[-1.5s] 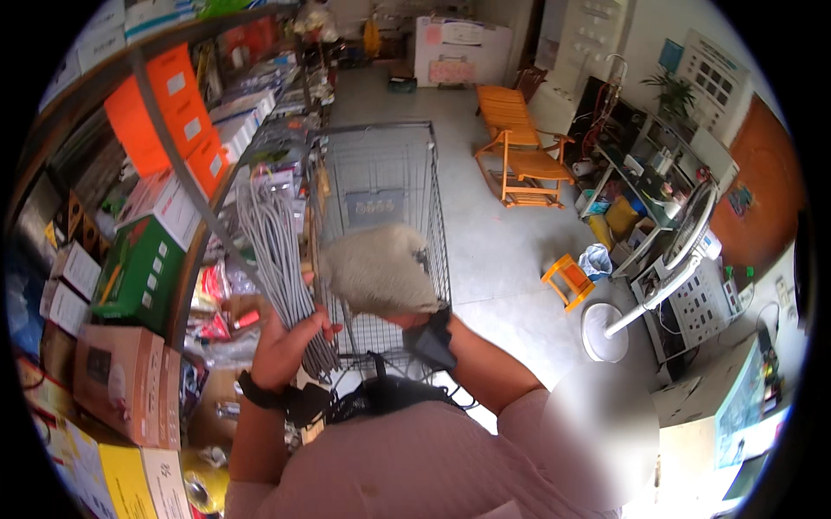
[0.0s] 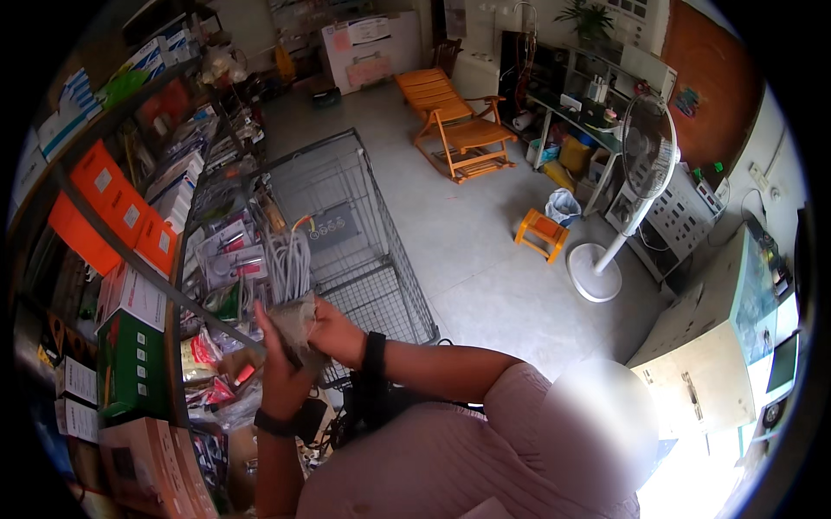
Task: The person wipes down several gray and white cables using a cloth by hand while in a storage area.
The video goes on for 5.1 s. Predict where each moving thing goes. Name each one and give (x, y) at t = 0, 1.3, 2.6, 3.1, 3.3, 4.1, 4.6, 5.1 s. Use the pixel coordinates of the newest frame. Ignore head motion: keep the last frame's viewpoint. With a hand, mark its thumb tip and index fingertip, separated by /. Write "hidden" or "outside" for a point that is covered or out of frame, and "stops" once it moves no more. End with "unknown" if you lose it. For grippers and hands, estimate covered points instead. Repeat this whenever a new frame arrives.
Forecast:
bare gray cable bundle: (291, 285) (291, 284) (291, 286) (297, 337) (290, 328) (261, 313) (221, 386) (228, 387)
beige wiping cloth: (295, 330) (297, 332) (288, 339) (313, 285) (336, 252) (292, 349) (304, 366) (326, 373)
left hand: (317, 353)/(260, 301) (299, 359)/(255, 311) (305, 381)/(292, 351) (298, 393)/(282, 349) (295, 394)/(268, 354) (286, 385)/(251, 338) (198, 384)/(215, 384) (237, 377)/(225, 352)
right hand: (292, 323)/(279, 307) (283, 318)/(269, 310) (275, 323)/(271, 296) (317, 255)/(299, 249) (348, 219)/(312, 219) (292, 355)/(276, 326) (306, 388)/(297, 361) (322, 391)/(300, 361)

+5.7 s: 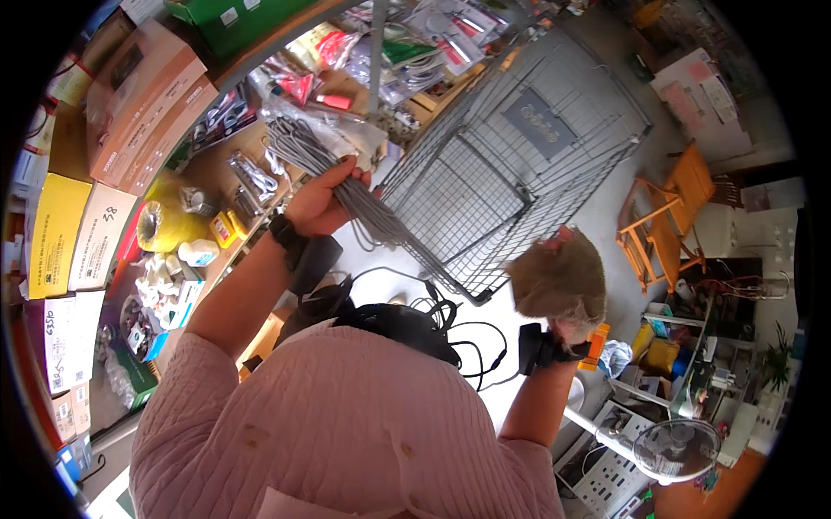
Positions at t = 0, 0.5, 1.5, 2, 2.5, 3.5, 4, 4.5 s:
bare gray cable bundle: (335, 179) (262, 158) (263, 149) stops
beige wiping cloth: (558, 278) (531, 258) (489, 242) (481, 246) (490, 250) (501, 259) (531, 257) (476, 217)
clear bag with metal heating rod: (325, 134) (325, 134) (325, 134) (325, 134) (299, 124) (283, 139) (279, 165) (346, 103)
left hand: (346, 158)/(351, 167) (287, 158)/(288, 163) (274, 152)/(262, 159) (303, 141)/(291, 147) (297, 125)/(301, 132) (294, 142)/(301, 150) (281, 172)/(284, 169) (326, 190)/(302, 176)
right hand: (563, 278)/(564, 237) (526, 234)/(532, 223) (495, 220)/(481, 218) (488, 223)/(489, 226) (499, 232)/(501, 231) (508, 249)/(517, 235) (508, 258)/(519, 240) (507, 209)/(468, 190)

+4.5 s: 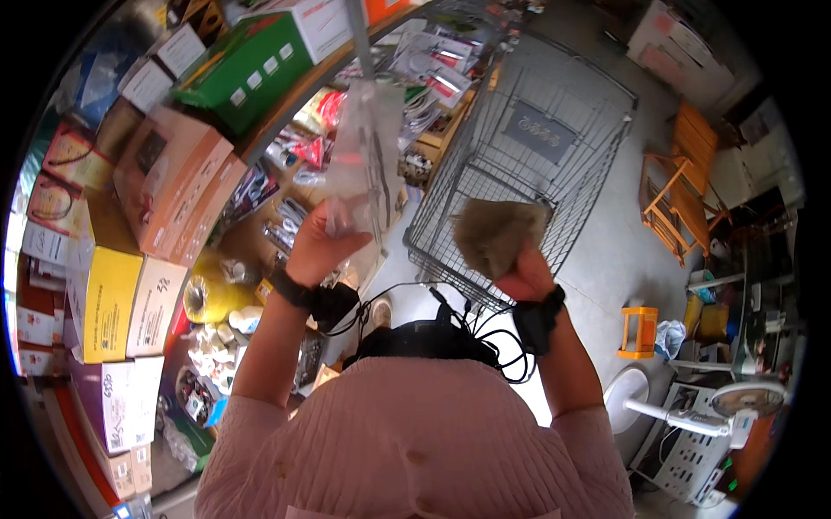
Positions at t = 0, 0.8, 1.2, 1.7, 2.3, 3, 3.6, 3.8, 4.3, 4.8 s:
beige wiping cloth: (497, 234) (460, 174) (531, 143) (550, 135) (493, 153) (402, 176) (488, 133) (494, 132) (526, 134) (427, 159)
clear bag with metal heating rod: (364, 162) (495, 126) (461, 158) (420, 171) (360, 103) (505, 95) (433, 148) (428, 147) (435, 143) (499, 82)
left hand: (367, 240)/(344, 231) (392, 243)/(395, 243) (361, 257)/(371, 252) (315, 261)/(328, 249) (302, 204)/(309, 188) (376, 208)/(369, 161) (328, 236)/(339, 216) (320, 235)/(334, 212) (334, 237)/(343, 216) (368, 207)/(374, 175)
right hand: (521, 220)/(485, 213) (449, 161)/(437, 144) (527, 126)/(514, 108) (554, 119)/(543, 101) (524, 143)/(478, 124) (405, 162)/(395, 140) (506, 109)/(493, 89) (524, 109)/(500, 86) (550, 113)/(523, 86) (418, 161)/(407, 137)

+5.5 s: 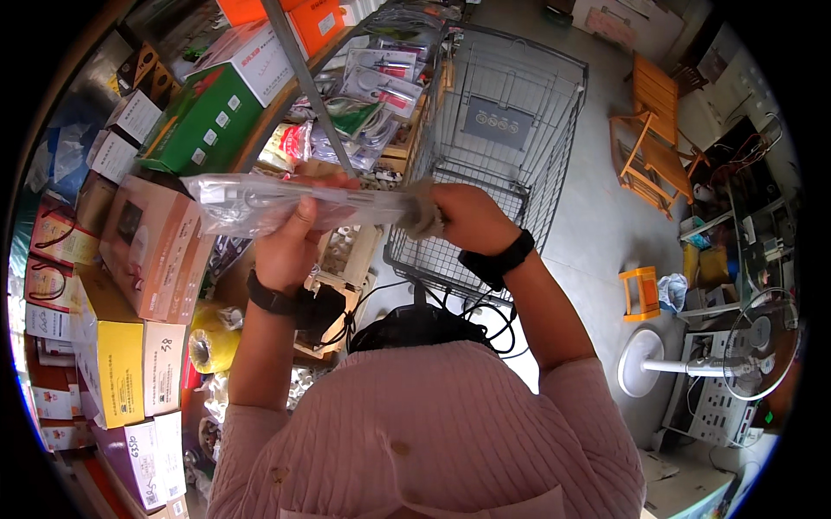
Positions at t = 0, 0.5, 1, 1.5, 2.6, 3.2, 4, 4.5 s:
beige wiping cloth: (421, 209) (426, 239) (403, 249) (450, 251) (446, 243) (446, 237) (476, 236) (449, 206)
clear bag with metal heating rod: (309, 205) (318, 208) (292, 222) (275, 237) (282, 247) stops
clear bag with coiled gray cable: (299, 208) (299, 208) (299, 208) (299, 208) (299, 208) (298, 209) (295, 199) (336, 156)
left hand: (307, 200)/(325, 185) (360, 219)/(365, 195) (316, 223)/(325, 218) (298, 239)/(299, 247) (317, 213)/(322, 221) (293, 220)/(301, 220) (309, 222)/(310, 218) (347, 227)/(351, 202)
right hand: (418, 225)/(426, 208) (420, 250)/(415, 235) (403, 254)/(394, 248) (440, 255)/(443, 245) (428, 243)/(434, 240) (428, 238)/(431, 234) (452, 244)/(453, 228) (431, 234)/(422, 210)

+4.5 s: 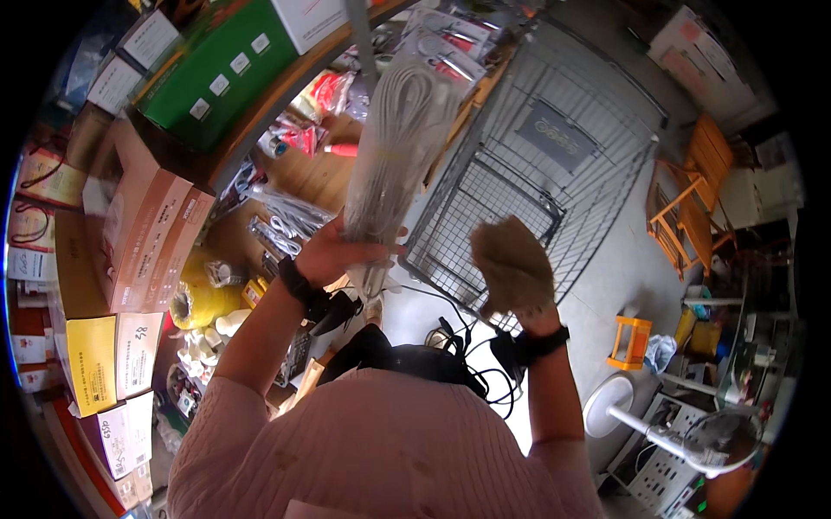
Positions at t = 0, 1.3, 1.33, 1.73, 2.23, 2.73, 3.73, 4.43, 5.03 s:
beige wiping cloth: (512, 265) (648, 337) (646, 344) (586, 394) (571, 426) (637, 382) (660, 385) (539, 354) (475, 263)
clear bag with coiled gray cable: (393, 162) (555, 341) (561, 339) (561, 376) (598, 399) (575, 370) (663, 312) (456, 281) (386, 228)
left hand: (382, 254)/(393, 216) (460, 446)/(494, 395) (463, 440)/(496, 389) (508, 434)/(544, 434) (514, 452)/(541, 385) (478, 438)/(482, 396) (544, 410)/(558, 343) (419, 242)/(459, 225) (367, 209)/(381, 204)
right hand: (479, 289)/(479, 258) (661, 332)/(647, 287) (667, 348)/(650, 296) (628, 405)/(605, 345) (597, 438)/(594, 380) (678, 391)/(677, 338) (633, 372)/(629, 321) (505, 385)/(494, 333) (463, 271)/(457, 258)

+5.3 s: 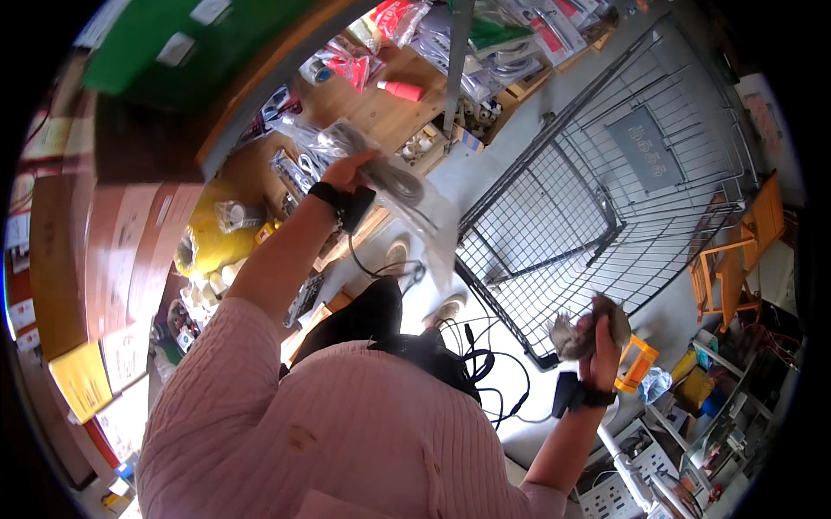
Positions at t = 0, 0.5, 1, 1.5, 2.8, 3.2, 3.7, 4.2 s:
beige wiping cloth: (587, 330) (551, 313) (542, 288) (543, 311) (490, 339) (492, 307) (499, 302) (397, 490)
clear bag with metal heating rod: (299, 135) (299, 135) (299, 135) (323, 147) (441, 289) (463, 300) (453, 310) hidden
clear bag with coiled gray cable: (377, 171) (353, 129) (358, 135) stops
left hand: (374, 149)/(383, 154) (343, 100)/(341, 107) (354, 150)/(323, 135) (309, 138)/(309, 139) (466, 245)/(480, 233) (445, 278)/(457, 213) (408, 325)/(435, 280) (272, 440)/(273, 429)
right hand: (601, 316)/(597, 304) (575, 315)/(565, 297) (590, 295)/(551, 269) (597, 319)/(558, 289) (493, 308)/(493, 287) (502, 267)/(493, 259) (517, 267)/(511, 253) (375, 468)/(368, 428)

